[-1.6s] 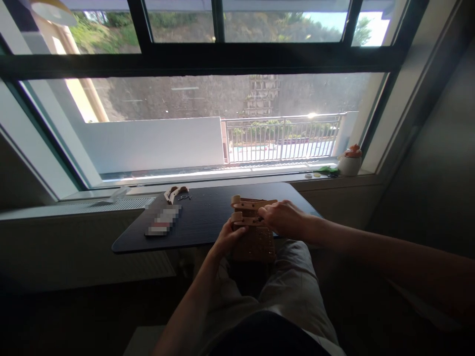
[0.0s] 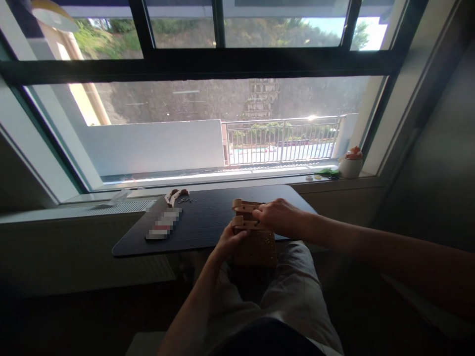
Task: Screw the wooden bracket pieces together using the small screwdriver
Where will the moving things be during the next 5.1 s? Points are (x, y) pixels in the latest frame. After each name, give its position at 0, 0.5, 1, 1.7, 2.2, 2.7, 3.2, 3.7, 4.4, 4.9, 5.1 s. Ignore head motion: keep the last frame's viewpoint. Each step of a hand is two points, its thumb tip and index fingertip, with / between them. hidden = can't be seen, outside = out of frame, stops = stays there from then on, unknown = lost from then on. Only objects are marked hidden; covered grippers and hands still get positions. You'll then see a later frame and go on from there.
right hand: (263, 219)/(260, 220) (267, 220)/(269, 216) (266, 223)/(264, 220) (265, 222)/(262, 220) (263, 219)/(266, 218) (265, 221)/(263, 223) (265, 222)/(269, 223) (273, 220)/(270, 225) (269, 228)/(264, 222) (264, 221)/(265, 219) (257, 216)/(259, 213)

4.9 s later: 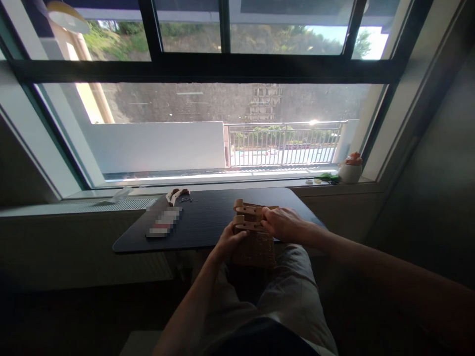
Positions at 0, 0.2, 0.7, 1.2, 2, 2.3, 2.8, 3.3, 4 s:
brown wooden bracket assembly: (254, 234) (253, 234) (248, 228) (246, 229) (240, 223) (240, 225) (243, 224) (249, 226) (249, 228)
small black-handled screwdriver: (262, 222) (255, 223) (252, 205) (272, 219) (262, 220) (262, 222) (259, 214) stops
left hand: (249, 233)/(248, 225) (248, 231)/(247, 225) (241, 221)/(240, 217) (234, 226)/(227, 212) (228, 224)/(228, 220) (233, 226)/(231, 221) (234, 223)/(232, 218) (240, 225)/(238, 218) (241, 226)/(240, 219)
right hand: (262, 222)/(264, 220) (256, 217)/(258, 214) (245, 203)/(251, 206) (269, 213)/(271, 217) (258, 219)/(257, 220) (258, 220)/(257, 222) (252, 214)/(251, 214) (260, 216)/(259, 219) (263, 217)/(258, 212)

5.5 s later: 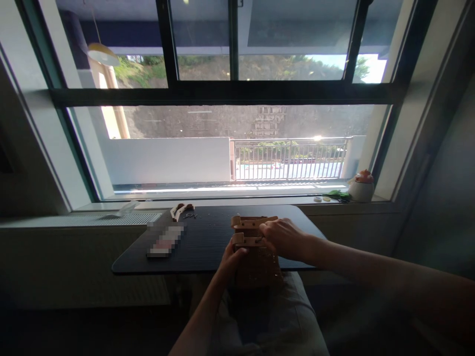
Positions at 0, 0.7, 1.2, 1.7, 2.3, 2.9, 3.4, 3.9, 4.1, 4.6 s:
right hand: (267, 239)/(267, 237) (268, 238)/(270, 239) (271, 237)/(268, 237) (265, 237)/(267, 238) (273, 237)/(271, 240) (270, 235)/(266, 237) (268, 239)/(268, 239) (269, 238)/(265, 239) (269, 240)/(270, 246) (268, 239)/(264, 234)

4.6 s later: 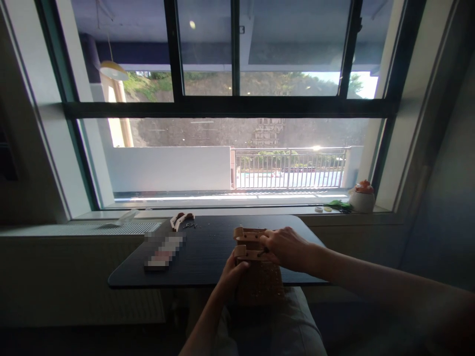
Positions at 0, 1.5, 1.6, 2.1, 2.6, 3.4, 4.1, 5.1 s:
small black-handled screwdriver: (265, 250) (263, 253) (264, 251) (276, 245) (280, 250) (274, 249) (274, 252) (266, 252)
right hand: (269, 251)/(265, 245) (268, 255)/(270, 259) (269, 255)/(271, 257) (274, 248)/(273, 244) (274, 249)/(275, 250) (267, 249)/(269, 246) (271, 254)/(269, 250) (270, 255)/(271, 256)

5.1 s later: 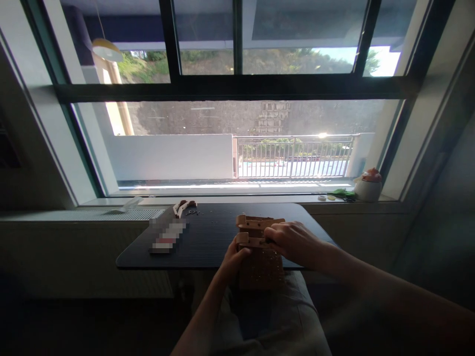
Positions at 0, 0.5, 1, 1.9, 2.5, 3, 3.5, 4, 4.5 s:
right hand: (271, 242)/(272, 243) (272, 246)/(271, 240) (276, 242)/(275, 244) (273, 241)/(272, 240) (269, 244)/(271, 248) (272, 248)/(264, 233) (272, 247)/(273, 246) (266, 247)/(268, 250) (269, 243)/(269, 243)

